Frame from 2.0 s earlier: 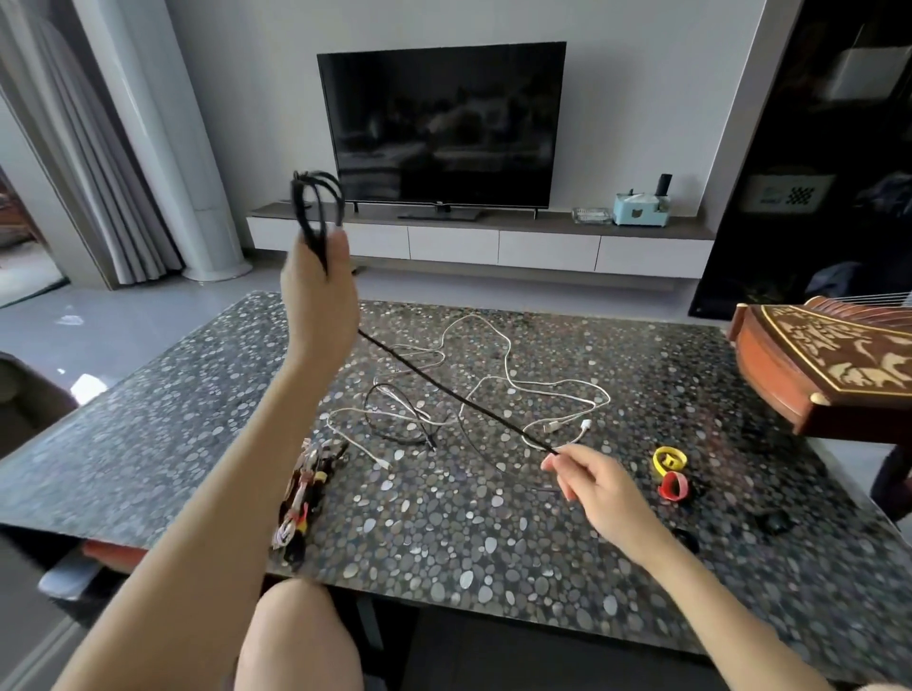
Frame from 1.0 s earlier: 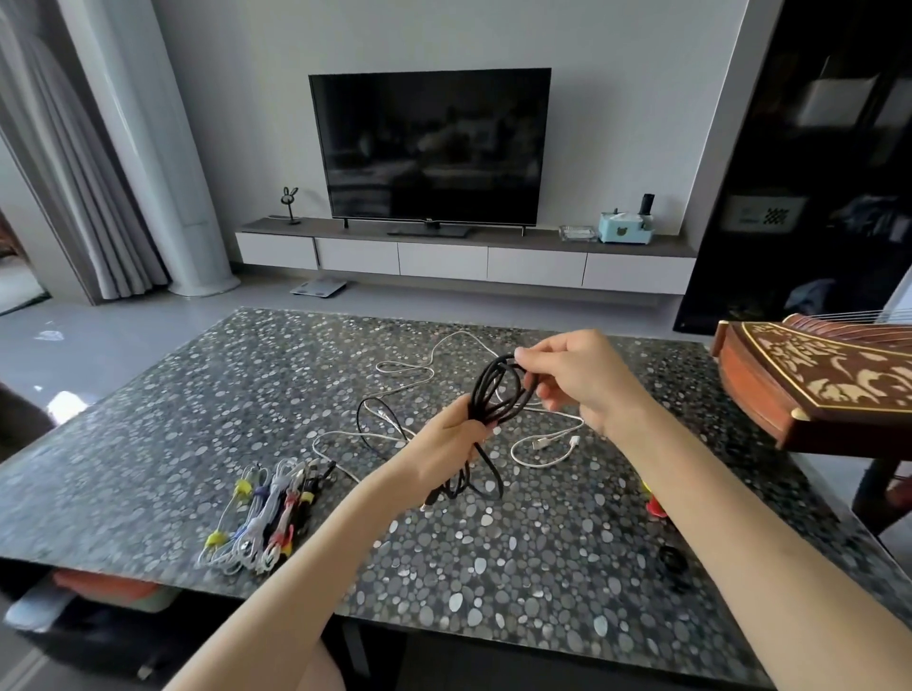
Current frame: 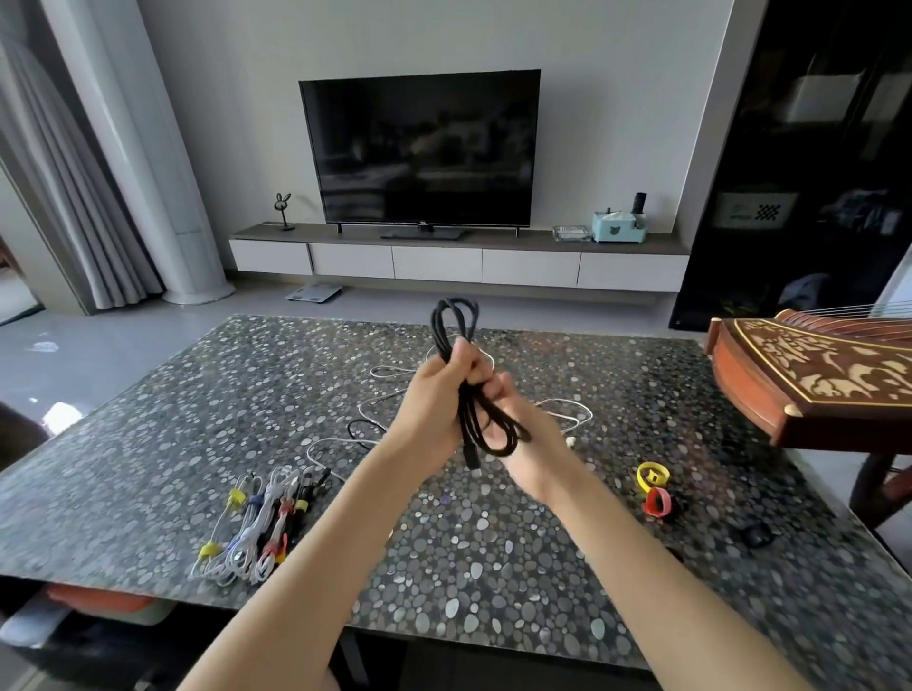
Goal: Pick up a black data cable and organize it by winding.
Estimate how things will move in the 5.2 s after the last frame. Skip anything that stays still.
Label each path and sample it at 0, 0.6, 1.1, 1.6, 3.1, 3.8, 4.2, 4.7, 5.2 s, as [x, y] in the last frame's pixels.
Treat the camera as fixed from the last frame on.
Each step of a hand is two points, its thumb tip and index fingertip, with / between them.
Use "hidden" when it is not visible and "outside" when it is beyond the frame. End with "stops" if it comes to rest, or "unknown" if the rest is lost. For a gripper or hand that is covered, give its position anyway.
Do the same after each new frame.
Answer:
black data cable: [467, 385] [297, 335] [424, 391] [446, 403] [476, 420] [463, 420] [475, 410] [431, 344] [447, 428]
left hand: [471, 338]/[480, 361] [303, 295]/[309, 308] [416, 314]/[456, 370] [447, 354]/[462, 380] [504, 400]/[502, 411] [478, 385]/[495, 395] [472, 368]/[494, 375] [430, 302]/[432, 326] [471, 372]/[474, 420]
right hand: [482, 387]/[454, 396] [506, 367]/[504, 398] [429, 297]/[427, 325] [472, 322]/[475, 341] [533, 260]/[527, 288] [506, 298]/[509, 330] [476, 326]/[480, 355] [491, 399]/[437, 434] [478, 433]/[472, 436]

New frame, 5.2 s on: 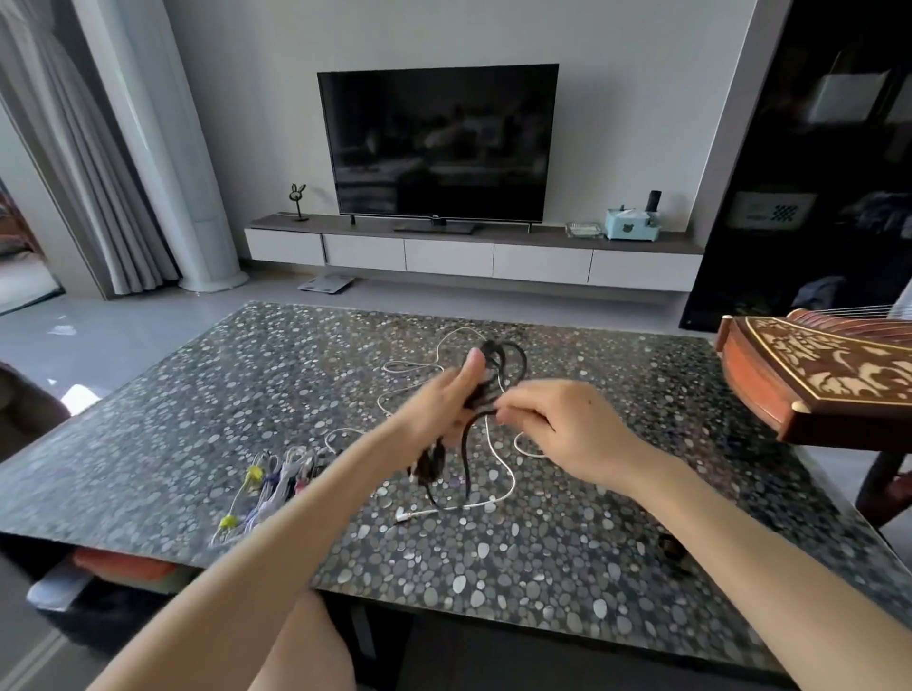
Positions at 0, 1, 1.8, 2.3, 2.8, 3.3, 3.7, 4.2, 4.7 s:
black data cable: [463, 406] [493, 491] [574, 558] [590, 576] [576, 517] [561, 537] [541, 526] [544, 527] [556, 507]
black velcro cable tie: [673, 546] [673, 546] [673, 546] [673, 546] [625, 546] [601, 526] [581, 515] [600, 519] [589, 509]
left hand: [487, 353]/[489, 400] [543, 482]/[540, 492] [575, 569]/[559, 562] [586, 585]/[582, 591] [608, 536]/[600, 521] [592, 502]/[570, 514] [574, 497]/[546, 507] [559, 472]/[590, 536] [565, 460]/[582, 483]
right hand: [492, 411]/[487, 414] [532, 490]/[544, 444] [612, 612]/[610, 584] [641, 610]/[631, 576] [619, 539]/[626, 560] [590, 510]/[599, 523] [574, 524]/[573, 529] [572, 499]/[591, 522] [574, 487]/[558, 492]

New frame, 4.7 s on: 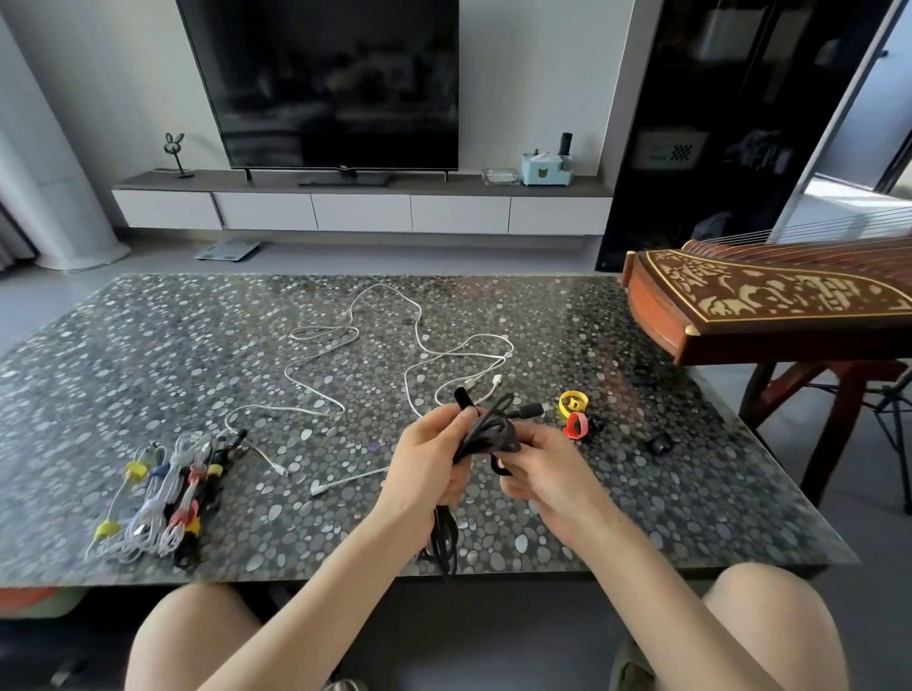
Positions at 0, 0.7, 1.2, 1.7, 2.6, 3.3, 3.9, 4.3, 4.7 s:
black data cable: [463, 459] [500, 430] [512, 439] [509, 452] [509, 474] [505, 483] [480, 442] [470, 463] [478, 490]
black velcro cable tie: [494, 456] [510, 401] [515, 405] [513, 419] [518, 441] [506, 452] [511, 444] [499, 430] [503, 432]
left hand: [469, 409]/[486, 431] [499, 403]/[520, 415] [505, 408]/[505, 436] [501, 420]/[507, 442] [510, 437]/[502, 464] [502, 496]/[486, 500] [488, 437]/[479, 451] [497, 440]/[499, 458] [500, 447]/[525, 458]
right hand: [482, 436]/[464, 443] [516, 387]/[504, 375] [510, 393]/[512, 380] [515, 402]/[507, 395] [521, 431]/[509, 421] [499, 421]/[504, 429] [534, 471]/[525, 459] [502, 426]/[499, 450] [512, 428]/[506, 440]

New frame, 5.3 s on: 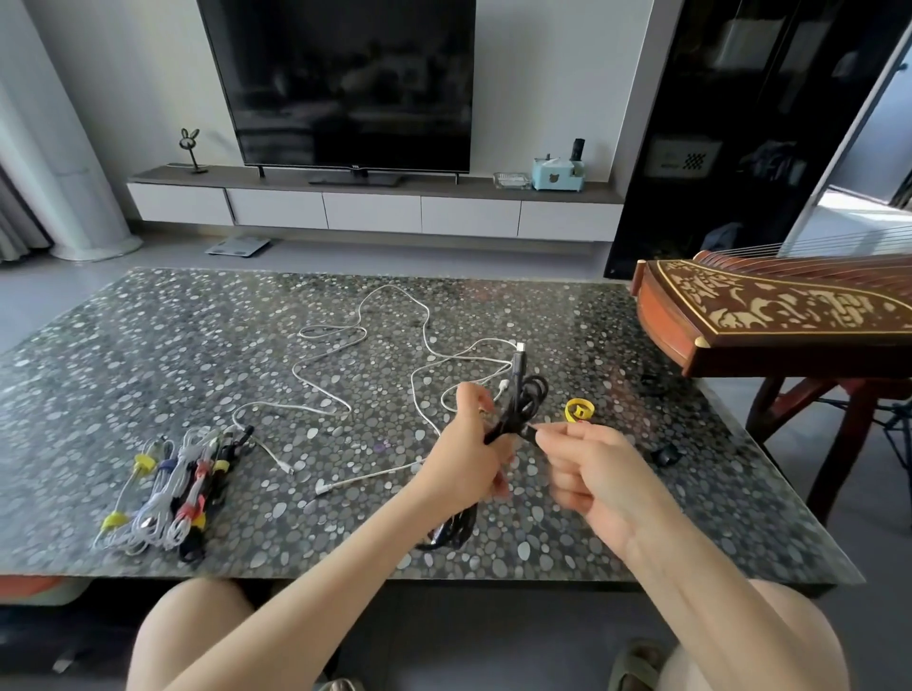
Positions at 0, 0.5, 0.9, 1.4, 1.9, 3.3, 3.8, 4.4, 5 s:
black data cable: [494, 435] [510, 412] [522, 392] [500, 429] [507, 414] [517, 467] [517, 422] [556, 441] [502, 534]
black velcro cable tie: [519, 427] [527, 422] [529, 416] [526, 410] [527, 409] [553, 415] [544, 429] [541, 444] [529, 514]
left hand: [507, 432]/[497, 414] [517, 410]/[514, 407] [514, 402]/[511, 404] [508, 402]/[512, 395] [506, 404]/[507, 402] [541, 411]/[557, 441] [515, 405]/[503, 451] [543, 424]/[522, 467] [517, 512]/[520, 544]
right hand: [533, 437]/[527, 435] [541, 437]/[526, 417] [541, 428]/[524, 409] [539, 424]/[518, 409] [530, 428]/[524, 413] [558, 415]/[547, 414] [562, 428]/[561, 440] [543, 461]/[533, 455] [513, 479]/[521, 470]

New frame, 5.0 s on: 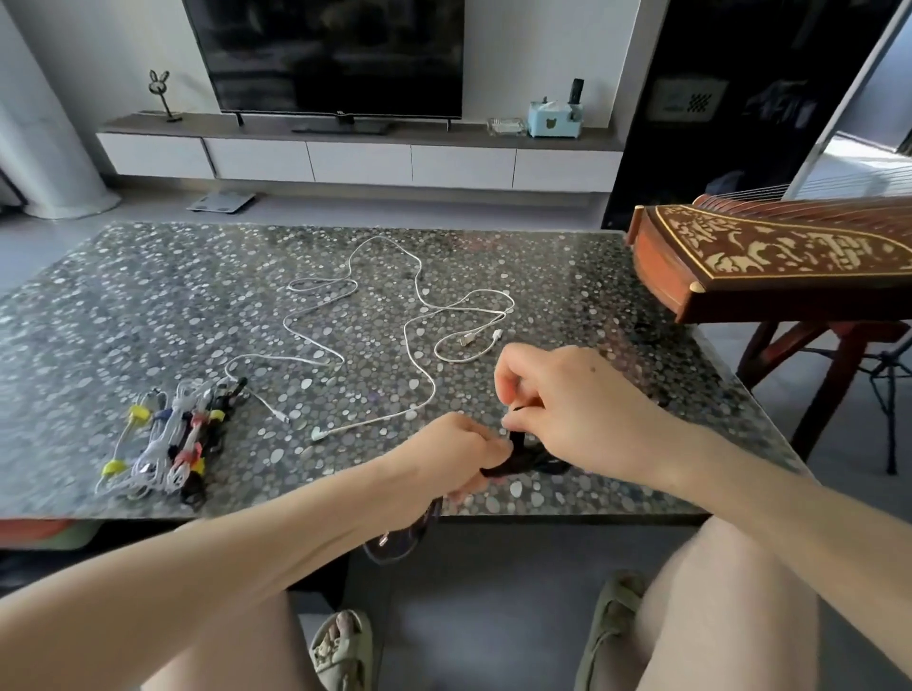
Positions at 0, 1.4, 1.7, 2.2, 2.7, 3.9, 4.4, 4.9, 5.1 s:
black data cable: [492, 467] [520, 425] [511, 387] [480, 391] [473, 397] [459, 428] [442, 399] [442, 402] [436, 394]
black velcro cable tie: [517, 446] [526, 468] [519, 427] [477, 426] [481, 431] [465, 458] [443, 438] [452, 432] [442, 426]
black velcro cable tie: [661, 393] [661, 393] [661, 393] [622, 379] [527, 375] [476, 397] [482, 398] [507, 401] [509, 393]
left hand: [506, 448]/[509, 475] [544, 403]/[547, 406] [527, 361]/[528, 369] [519, 373]/[505, 371] [514, 372]/[486, 374] [491, 396]/[472, 390] [479, 385]/[471, 380] [481, 378]/[465, 375] [477, 375]/[451, 365]
right hand: [502, 415]/[510, 403] [516, 453]/[527, 429] [627, 407]/[622, 404] [612, 390]/[609, 401] [529, 392]/[528, 399] [482, 398]/[490, 418] [470, 405]/[503, 391] [540, 356]/[528, 376] [550, 370]/[547, 363]

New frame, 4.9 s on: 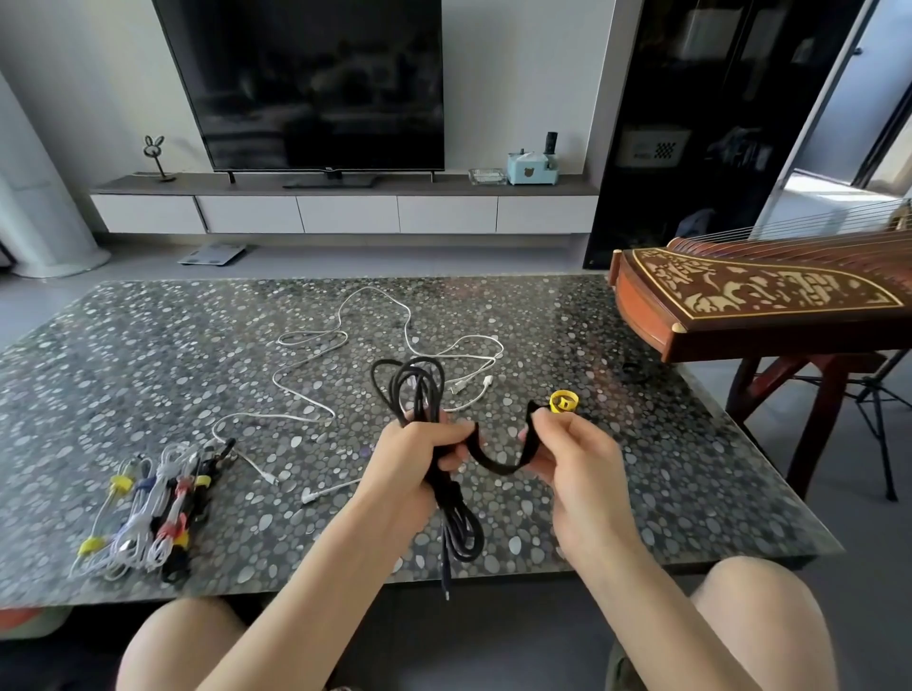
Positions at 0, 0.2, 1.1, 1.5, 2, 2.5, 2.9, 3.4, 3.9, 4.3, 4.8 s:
black data cable: [436, 463] [430, 456] [455, 449] [461, 443] [466, 404] [468, 397] [479, 424] [513, 410] [515, 421] stops
black velcro cable tie: [447, 494] [437, 490] [406, 511] [410, 501] hidden hidden hidden hidden hidden hidden hidden
black velcro cable tie: [502, 462] [502, 454] [543, 449] [462, 386] [508, 441] [496, 423] [492, 390] [531, 371] [531, 385] [528, 403] [533, 407]
left hand: [474, 435]/[458, 435] [470, 435]/[443, 426] [499, 471]/[494, 441] [460, 398]/[467, 445] [460, 361]/[481, 374] [460, 361]/[476, 378] [485, 370]/[486, 382] [519, 372]/[525, 374] [519, 393]/[534, 387] [516, 400]/[532, 402] [516, 425]/[498, 448]
right hand: [532, 411]/[521, 433] [543, 424]/[540, 419] [513, 417]/[523, 440] [478, 409]/[470, 416] [499, 407]/[479, 408] [514, 456]/[510, 444] [527, 414]/[508, 394] [543, 352]/[552, 330] [530, 371]/[527, 362] [533, 384]/[519, 381] [548, 368]/[545, 377]

